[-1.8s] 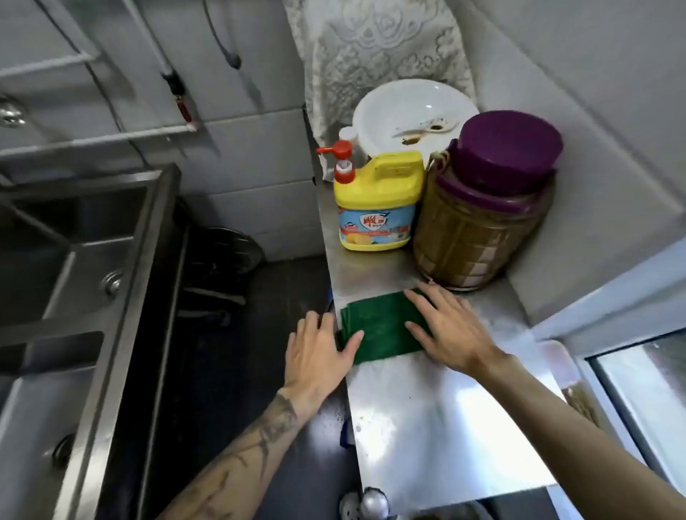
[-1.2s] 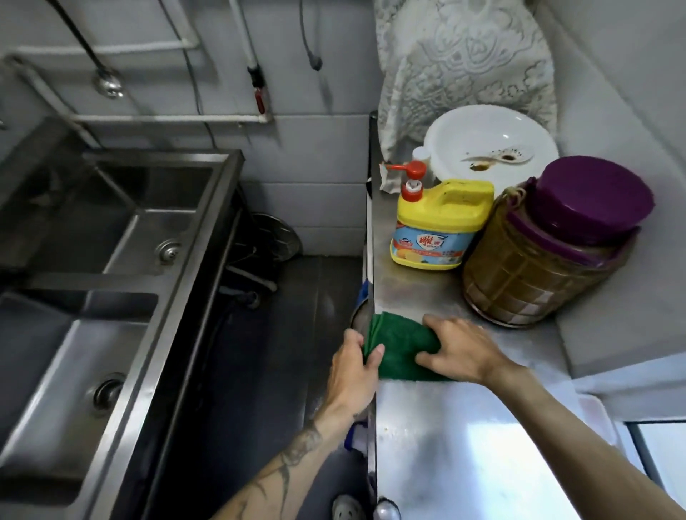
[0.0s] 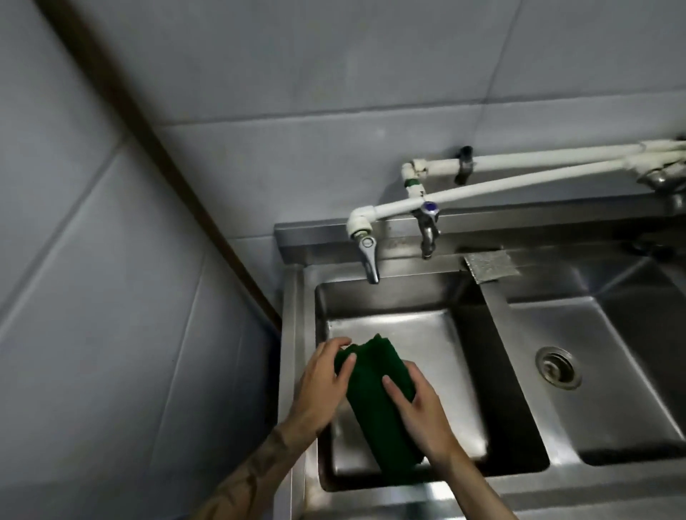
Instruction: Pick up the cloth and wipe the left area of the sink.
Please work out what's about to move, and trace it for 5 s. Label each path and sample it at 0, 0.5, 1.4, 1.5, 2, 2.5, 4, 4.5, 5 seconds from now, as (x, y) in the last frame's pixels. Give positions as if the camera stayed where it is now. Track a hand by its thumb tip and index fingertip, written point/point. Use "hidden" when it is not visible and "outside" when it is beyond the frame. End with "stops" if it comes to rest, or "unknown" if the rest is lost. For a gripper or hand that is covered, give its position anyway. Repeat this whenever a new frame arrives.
green cloth: (381, 405) (350, 340) (345, 373) (344, 355) (348, 366) (404, 348) (438, 366) (438, 383) (416, 416)
left hand: (353, 354)/(353, 340) (319, 319)/(313, 305) (315, 319)/(310, 304) (316, 318)/(309, 304) (316, 319)/(310, 305) (319, 318)/(311, 305) (320, 317)/(311, 302) (320, 319)/(311, 303) (318, 367)/(306, 342)
right hand: (384, 378)/(382, 366) (352, 325)/(353, 322) (334, 371)/(338, 350) (333, 352)/(338, 332) (336, 362)/(341, 341) (402, 337)/(411, 322) (433, 362)/(438, 345) (430, 385)/(433, 361) (402, 427)/(392, 400)

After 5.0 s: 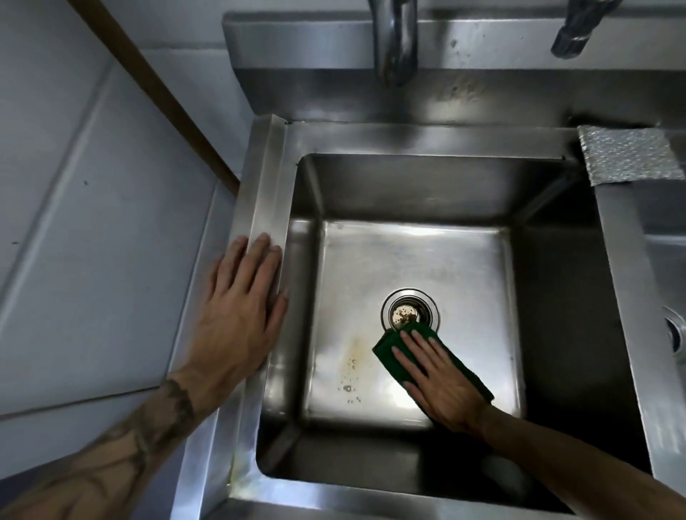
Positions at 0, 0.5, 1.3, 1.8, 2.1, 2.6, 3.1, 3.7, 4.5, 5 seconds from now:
green cloth: (427, 370) (408, 365) (361, 388) (462, 368) (476, 328) (471, 331) (371, 293) (308, 216) (295, 326) (289, 401)
right hand: (405, 379)/(397, 343) (388, 371)/(380, 337) (343, 410)/(320, 387) (451, 378)/(441, 341) (466, 321)/(477, 295) (458, 332)/(478, 314) (374, 286)/(381, 275) (303, 221)/(313, 195) (293, 309)/(302, 279) (284, 375)/(293, 331)

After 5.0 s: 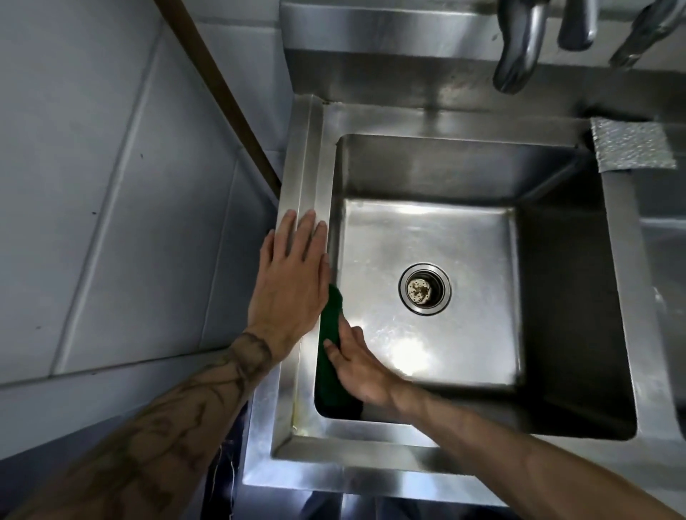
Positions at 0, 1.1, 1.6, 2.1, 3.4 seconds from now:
green cloth: (332, 359) (338, 371) (346, 383) (375, 397) (492, 403)
left hand: (326, 256)/(316, 225) (325, 256)/(317, 226) (319, 380)/(305, 344) (327, 398)/(302, 366) (335, 402)/(309, 369)
right hand: (328, 337)/(332, 300) (332, 353)/(336, 331) (349, 383)/(335, 369) (388, 397)/(367, 389) (503, 401)/(487, 388)

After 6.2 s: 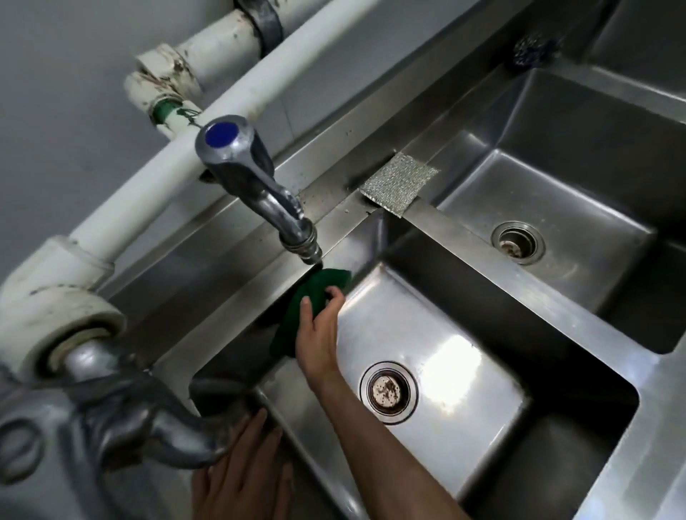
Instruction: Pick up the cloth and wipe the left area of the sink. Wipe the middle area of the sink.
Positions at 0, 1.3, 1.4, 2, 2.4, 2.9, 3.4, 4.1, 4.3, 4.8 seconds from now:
green cloth: (309, 308) (145, 384) (132, 407) outside (229, 513) outside outside outside outside outside
left hand: (287, 511)/(281, 465) (192, 507)/(177, 479) (185, 519)/(169, 493) outside outside/(179, 502) outside outside outside outside outside
right hand: (310, 298)/(325, 285) (157, 392)/(153, 376) (143, 410)/(132, 398) outside/(181, 497) (274, 472)/(271, 440) (565, 460)/(554, 409) (580, 474)/(555, 421) (585, 474)/(560, 420) (591, 488)/(563, 428) (669, 443)/(624, 392)

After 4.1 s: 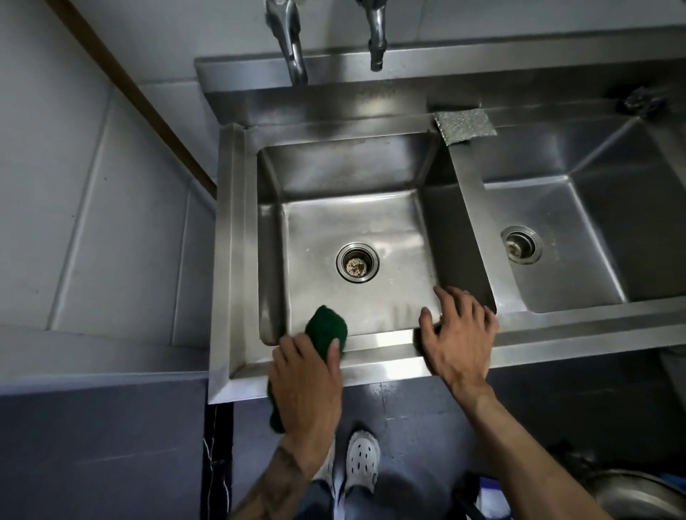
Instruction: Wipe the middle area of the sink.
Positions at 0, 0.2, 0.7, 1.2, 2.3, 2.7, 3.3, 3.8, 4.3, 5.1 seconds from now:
green cloth: (311, 359) (297, 355) (411, 341) (479, 333) (565, 337) (561, 287) (482, 206) (484, 208) (497, 206) (559, 214)
left hand: (330, 342)/(308, 352) (293, 345)/(281, 331) (417, 335)/(396, 332) (482, 338)/(456, 330) (509, 283)/(495, 273) (492, 221)/(478, 210) (482, 182)/(464, 162) (482, 179)/(463, 159) stops
right hand: (428, 312)/(439, 294) (425, 317)/(437, 295) (483, 324)/(484, 294) (538, 311)/(530, 285) (553, 355)/(553, 336) (560, 256)/(564, 260) (470, 213)/(472, 198) (469, 207)/(475, 190) (482, 199)/(493, 183) (550, 207)/(559, 195)

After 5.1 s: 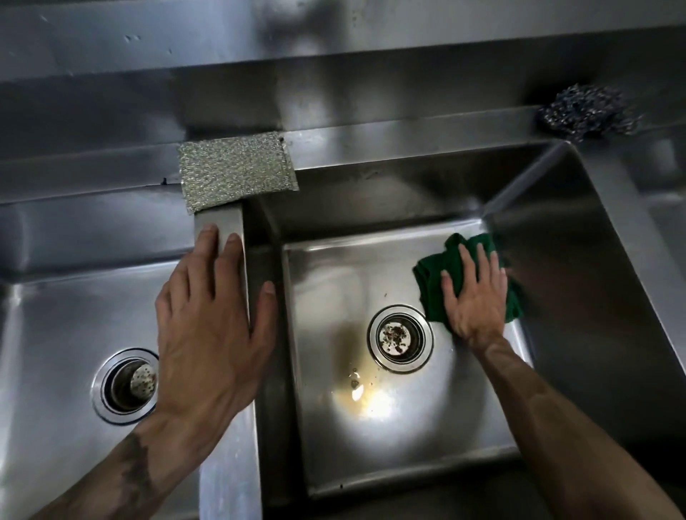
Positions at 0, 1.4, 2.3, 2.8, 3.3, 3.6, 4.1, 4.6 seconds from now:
green cloth: (463, 284) (356, 405) (365, 420) (465, 376) (498, 375) (503, 405) (491, 437) (367, 482)
right hand: (448, 275)/(466, 251) (327, 443)/(309, 397) (339, 462)/(319, 411) (435, 389)/(432, 340) (474, 388)/(470, 339) (485, 429)/(477, 368) (496, 450)/(475, 411) (348, 504)/(334, 463)

